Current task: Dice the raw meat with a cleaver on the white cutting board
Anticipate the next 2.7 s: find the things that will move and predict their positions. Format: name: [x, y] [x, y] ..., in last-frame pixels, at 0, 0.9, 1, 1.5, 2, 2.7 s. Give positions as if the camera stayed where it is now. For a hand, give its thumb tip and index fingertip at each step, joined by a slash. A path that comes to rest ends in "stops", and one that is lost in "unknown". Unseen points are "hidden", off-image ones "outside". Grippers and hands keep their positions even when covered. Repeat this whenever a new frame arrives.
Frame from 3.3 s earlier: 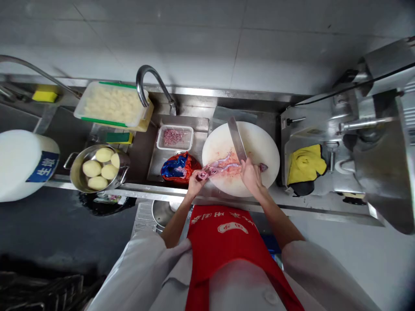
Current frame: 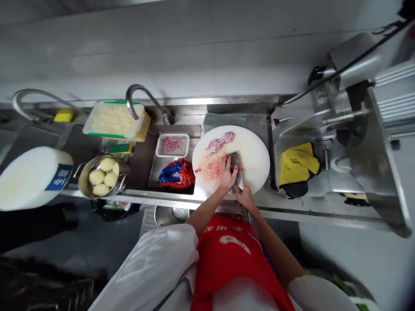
steel cleaver: [236, 168] [170, 177] [197, 173] [244, 184] [242, 187] [278, 191]
left hand: [236, 167]/[231, 157] [46, 203]/[46, 198] [75, 191]/[76, 186] [204, 130]/[207, 118] [203, 128]/[207, 113] [199, 132]/[203, 101]
right hand: [234, 186]/[234, 187] [182, 192]/[185, 194] [204, 191]/[206, 192] [245, 208]/[246, 200] [239, 210]/[242, 202] [278, 208]/[277, 217]

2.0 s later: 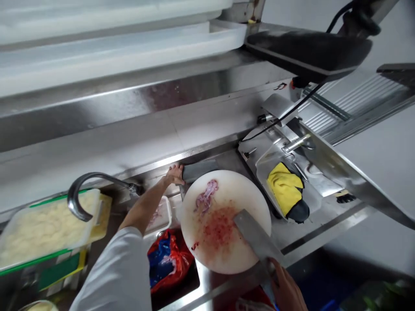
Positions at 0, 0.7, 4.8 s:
steel cleaver: [257, 237] [297, 227] [263, 189]
gray sharpening stone: [201, 170] [210, 179] [253, 221]
left hand: [184, 185]/[184, 167] [191, 205]/[184, 169] [272, 186]/[264, 172]
right hand: [273, 276]/[268, 260] [313, 251]/[319, 265] [266, 211]/[266, 212]

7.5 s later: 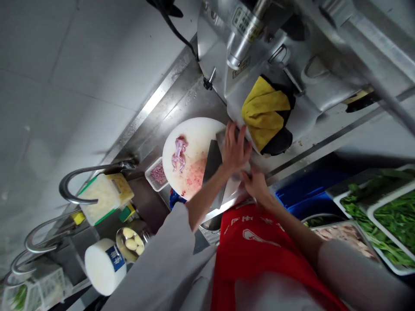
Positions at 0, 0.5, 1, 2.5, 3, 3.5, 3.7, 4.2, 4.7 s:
steel cleaver: [233, 154] [237, 166] [219, 151] [227, 181] [224, 192] [213, 179] [215, 201] [206, 199] [282, 185]
left hand: [252, 138]/[245, 122] [251, 145]/[244, 130] [220, 158]/[210, 140] [223, 178]/[218, 160] [219, 189]/[215, 172] [213, 192]/[203, 176] [210, 203]/[198, 189] [211, 203]/[198, 192] [227, 189]/[211, 171]

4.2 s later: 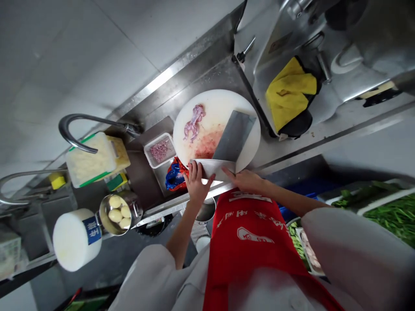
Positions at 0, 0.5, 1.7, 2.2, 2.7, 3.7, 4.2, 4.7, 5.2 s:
steel cleaver: [215, 169] [294, 165] hidden hidden [144, 160] [137, 157] [177, 149] [238, 138] [241, 124]
strip of raw meat: [194, 123] [194, 123] [194, 123] [194, 123] [194, 123] [194, 123] [194, 123] [194, 123] [205, 130]
gray sharpening stone: [231, 143] [232, 142] hidden [217, 76] stops
left hand: [219, 174]/[208, 161] [238, 162]/[228, 139] unknown
right hand: [245, 182]/[229, 168] [308, 198]/[309, 178] unknown

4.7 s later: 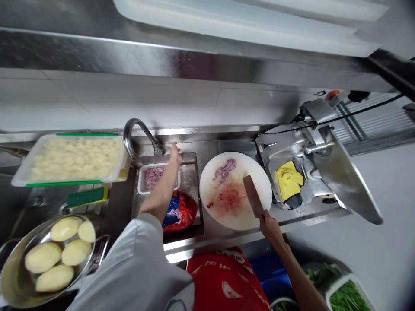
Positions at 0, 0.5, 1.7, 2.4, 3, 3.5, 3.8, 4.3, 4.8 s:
steel cleaver: [253, 196] [256, 186] [216, 187] [244, 193] [227, 182] [251, 182] [246, 180] [235, 179] [236, 193]
strip of raw meat: [224, 171] [228, 180] [219, 200] [227, 206] [236, 212] [237, 196] [232, 202] [230, 206] [215, 206]
left hand: [177, 141]/[179, 143] [228, 186]/[228, 180] [223, 210]/[224, 208] unknown
right hand: [261, 214]/[261, 215] [269, 201]/[268, 200] [233, 201]/[230, 198] [259, 209]/[257, 205] [241, 195]/[240, 192] [263, 197]/[262, 195] [257, 196]/[255, 193] [246, 199]/[245, 197] [248, 208]/[247, 206]

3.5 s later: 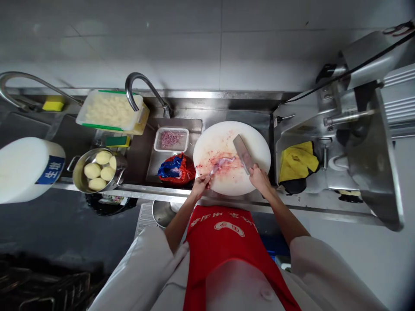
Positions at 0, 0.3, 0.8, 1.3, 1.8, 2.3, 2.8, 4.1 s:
steel cleaver: [244, 154] [236, 149] [224, 145] [225, 161] [229, 144] [211, 134] [208, 152] [225, 166]
strip of raw meat: [222, 162] [217, 168] [215, 170] [199, 166] [211, 160] [211, 163] [208, 170] [215, 166]
left hand: [212, 174]/[212, 179] [204, 181]/[204, 185] [205, 182]/[206, 187] [201, 161]/[200, 165] [207, 166]/[209, 162] [203, 168]/[208, 165] [206, 176]/[209, 174] [211, 168]/[216, 167]
right hand: [251, 170]/[252, 169] [242, 166]/[243, 165] [229, 166]/[231, 165] [231, 177]/[233, 175] [236, 164]/[239, 163] [221, 154]/[224, 153] [216, 167]/[219, 166] [235, 181]/[238, 180]

